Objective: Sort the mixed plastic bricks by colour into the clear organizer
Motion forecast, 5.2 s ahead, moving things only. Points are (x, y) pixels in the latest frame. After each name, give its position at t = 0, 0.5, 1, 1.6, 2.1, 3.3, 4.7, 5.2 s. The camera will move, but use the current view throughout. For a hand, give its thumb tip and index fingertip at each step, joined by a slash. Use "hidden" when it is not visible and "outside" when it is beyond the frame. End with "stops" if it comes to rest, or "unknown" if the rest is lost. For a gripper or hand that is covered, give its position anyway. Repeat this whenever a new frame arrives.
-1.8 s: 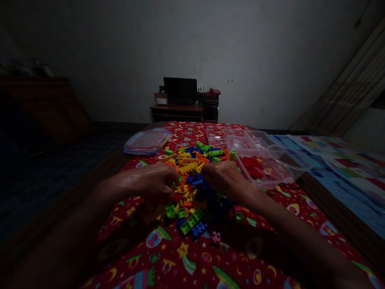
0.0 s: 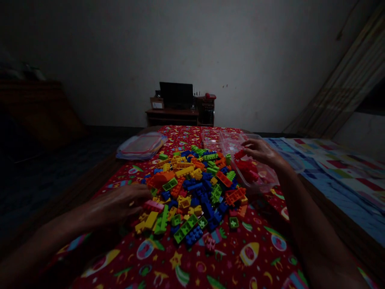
red brick: (154, 206) (194, 166) (206, 166) hidden hidden hidden hidden hidden
small green brick: hidden hidden hidden hidden (212, 154) (260, 141) hidden hidden
small green brick: hidden hidden hidden hidden hidden hidden (233, 136) (251, 139)
left hand: (146, 202)/(148, 201) (189, 173)/(192, 164) (205, 169)/(203, 163) (185, 159)/(187, 160) (186, 152)/(187, 154) (191, 163)/(195, 163) (197, 177)/(202, 171) (195, 174)/(202, 171)
right hand: (243, 150)/(240, 149) (253, 152)/(250, 153) (214, 168)/(210, 168) (239, 151)/(237, 156) (216, 157)/(210, 157) (261, 138)/(266, 144) (234, 139)/(233, 144) (247, 138)/(249, 142)

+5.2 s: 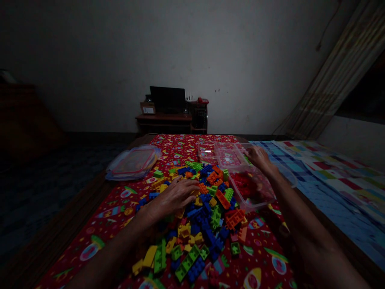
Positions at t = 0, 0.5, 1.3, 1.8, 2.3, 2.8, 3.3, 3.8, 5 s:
long green brick: hidden hidden hidden hidden hidden (198, 169) (197, 180) (205, 171) hidden
left hand: (194, 197)/(201, 192) (194, 197)/(201, 192) (195, 197)/(202, 193) (172, 173)/(176, 170) (176, 171)/(178, 170) (190, 172)/(191, 165) (195, 173)/(193, 161) (194, 176)/(196, 169) (201, 181)/(199, 159)
right hand: (243, 153)/(245, 155) (224, 173)/(223, 172) (227, 149)/(227, 152) (186, 166)/(183, 162) unknown

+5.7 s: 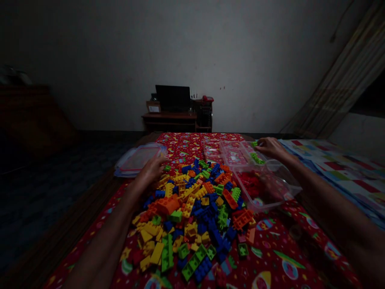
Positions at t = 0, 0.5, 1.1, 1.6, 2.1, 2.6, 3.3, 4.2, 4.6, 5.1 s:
small green brick: hidden hidden hidden hidden (237, 147) (254, 156) hidden hidden hidden hidden
green brick: hidden hidden hidden hidden hidden hidden hidden hidden (209, 169) (225, 152)
right hand: (254, 149)/(256, 151) (239, 151)/(237, 154) (204, 165)/(203, 163) (204, 165)/(205, 166) (241, 149)/(244, 154) (257, 156)/(253, 157) (214, 173)/(206, 166) (254, 148)/(256, 146) (208, 173)/(211, 172) (229, 150)/(228, 153)

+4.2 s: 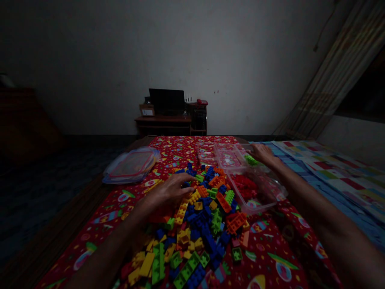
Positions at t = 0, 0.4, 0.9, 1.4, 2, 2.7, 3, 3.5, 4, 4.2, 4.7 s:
green brick: hidden (202, 173) (218, 155) (246, 155) hidden hidden hidden hidden hidden hidden hidden
small green brick: hidden hidden hidden hidden hidden hidden hidden (211, 163) (245, 148) hidden hidden
left hand: (194, 187)/(197, 183) (190, 185)/(191, 184) (190, 183)/(191, 183) (190, 184)/(191, 185) (180, 177)/(182, 178) (182, 181)/(185, 181) (184, 182)/(186, 181) (186, 183)/(188, 184) (192, 186)/(194, 183) (192, 189)/(194, 190) (191, 186)/(187, 189)
right hand: (247, 150)/(249, 148) (201, 177)/(204, 175) (222, 153)/(221, 156) (245, 149)/(245, 150) (204, 171)/(202, 171) (205, 178)/(201, 180) (203, 178)/(203, 178) (213, 165)/(214, 167) (242, 147)/(241, 145) (222, 167)/(218, 168) (212, 183)/(209, 181)

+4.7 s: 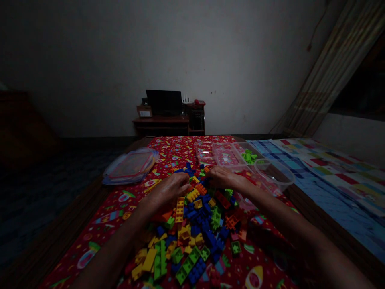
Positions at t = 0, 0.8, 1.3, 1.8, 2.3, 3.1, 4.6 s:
blue brick: hidden (262, 156) (266, 166) (271, 176) stops
left hand: (190, 185)/(186, 188) (189, 181)/(191, 179) (200, 213)/(202, 208) (205, 263)/(215, 249) (201, 196)/(201, 193) (180, 189)/(178, 190) (177, 187)/(178, 183)
right hand: (210, 182)/(208, 179) (265, 159)/(264, 157) (241, 172)/(236, 169) (219, 194)/(216, 195) (220, 194)/(214, 195) (211, 193)/(211, 200) (197, 184)/(194, 183)

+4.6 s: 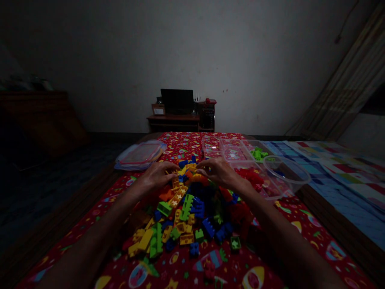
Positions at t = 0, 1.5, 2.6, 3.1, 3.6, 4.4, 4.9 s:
small yellow brick: (197, 174) (238, 152) (238, 152) hidden hidden hidden hidden
small yellow brick: hidden (208, 169) (235, 158) hidden hidden hidden hidden
small orange brick: hidden hidden hidden hidden hidden (219, 175) (220, 158)
left hand: (179, 175)/(181, 172) (192, 175)/(193, 168) (196, 168)/(191, 168) (249, 284)/(262, 259) (224, 221)/(229, 209) (191, 179)/(193, 178) (198, 190)/(203, 186)
right hand: (199, 173)/(196, 173) (211, 168)/(211, 174) (198, 175)/(203, 183) unknown

